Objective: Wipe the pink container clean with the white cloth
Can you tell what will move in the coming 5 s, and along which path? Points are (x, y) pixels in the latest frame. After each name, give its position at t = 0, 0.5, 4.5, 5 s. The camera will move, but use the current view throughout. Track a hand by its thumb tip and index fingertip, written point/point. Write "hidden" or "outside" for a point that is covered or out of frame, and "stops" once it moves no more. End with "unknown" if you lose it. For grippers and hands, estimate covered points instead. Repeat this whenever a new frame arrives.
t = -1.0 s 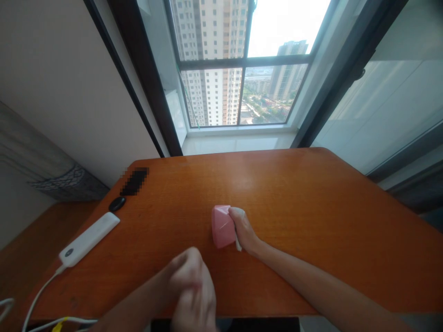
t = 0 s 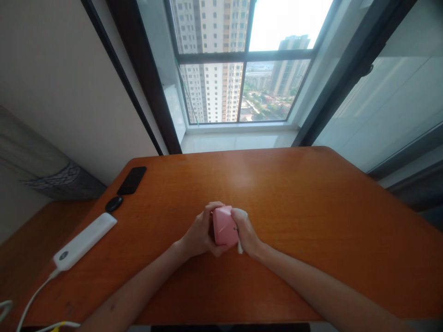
left hand: (229, 250)/(221, 207) (223, 253)/(226, 219) (231, 254)/(235, 233) (233, 243)/(228, 210)

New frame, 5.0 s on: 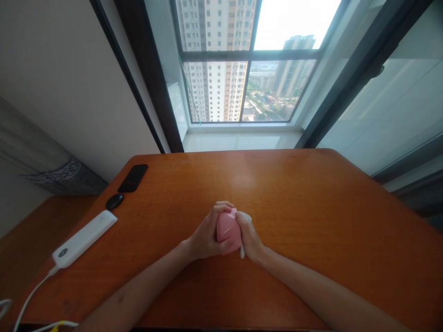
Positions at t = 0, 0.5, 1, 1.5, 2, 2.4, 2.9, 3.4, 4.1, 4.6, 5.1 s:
left hand: (236, 245)/(231, 211) (234, 257)/(237, 231) (231, 263)/(232, 220) (229, 231)/(231, 213) (234, 251)/(236, 220) (222, 224)/(229, 207) (235, 240)/(233, 212) (236, 259)/(237, 223) (231, 263)/(235, 220) (234, 254)/(228, 205) (232, 251)/(228, 208)

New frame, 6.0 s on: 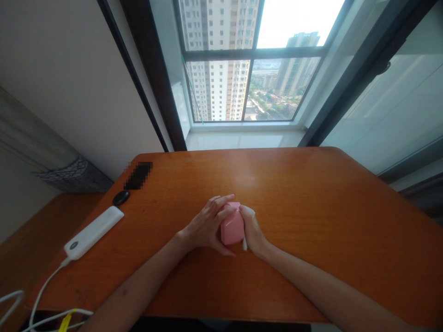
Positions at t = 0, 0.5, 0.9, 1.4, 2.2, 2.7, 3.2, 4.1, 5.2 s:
pink faceted container: (232, 224) (231, 222) (232, 224) (233, 224) (231, 205) (219, 196) (228, 203) (224, 207) (220, 208)
white cloth: (248, 215) (248, 216) (248, 217) (248, 215) (238, 222) (246, 209) (248, 199) (242, 200) (232, 206)
left hand: (234, 252)/(232, 204) (236, 244)/(229, 198) (236, 248)/(233, 204) (234, 249)/(236, 210) (229, 222)/(229, 196) (217, 200)/(214, 187) (225, 212)/(221, 192) (227, 216)/(223, 198) (226, 214)/(221, 198)
right hand: (241, 204)/(234, 219) (239, 207)/(236, 224) (240, 206)/(233, 222) (242, 203)/(232, 218) (239, 206)/(232, 226) (264, 199)/(254, 205) (247, 209)/(237, 190) (242, 207)/(237, 185) (234, 215)/(227, 195)

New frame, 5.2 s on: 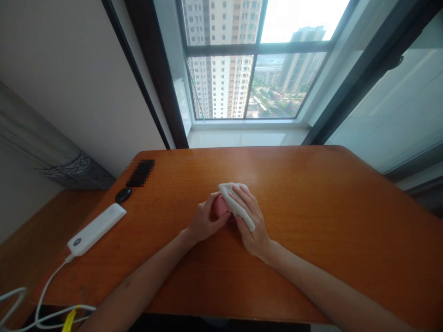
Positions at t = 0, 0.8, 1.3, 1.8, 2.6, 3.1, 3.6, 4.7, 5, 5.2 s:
pink faceted container: (223, 207) (226, 207) (228, 205) (227, 206) (229, 204) (231, 206) (232, 204) (225, 209) (226, 210) (231, 207)
white cloth: (237, 205) (242, 200) (247, 199) (247, 200) (247, 200) (247, 200) (251, 197) (237, 205) (238, 206) (247, 200)
right hand: (238, 214)/(231, 193) (242, 206)/(235, 188) (247, 202)/(240, 184) unknown

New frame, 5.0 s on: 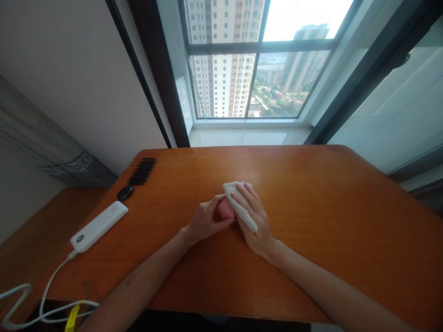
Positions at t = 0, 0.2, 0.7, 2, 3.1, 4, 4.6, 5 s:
white cloth: (239, 205) (248, 198) (250, 199) (239, 208) (247, 201) (241, 203) (257, 195) (249, 194)
right hand: (239, 212)/(232, 193) (246, 203)/(239, 185) (246, 204)/(239, 185) (238, 216)/(230, 197) (245, 205)/(236, 188) (241, 212)/(232, 194) (260, 189)/(256, 177) (248, 193)/(242, 191)

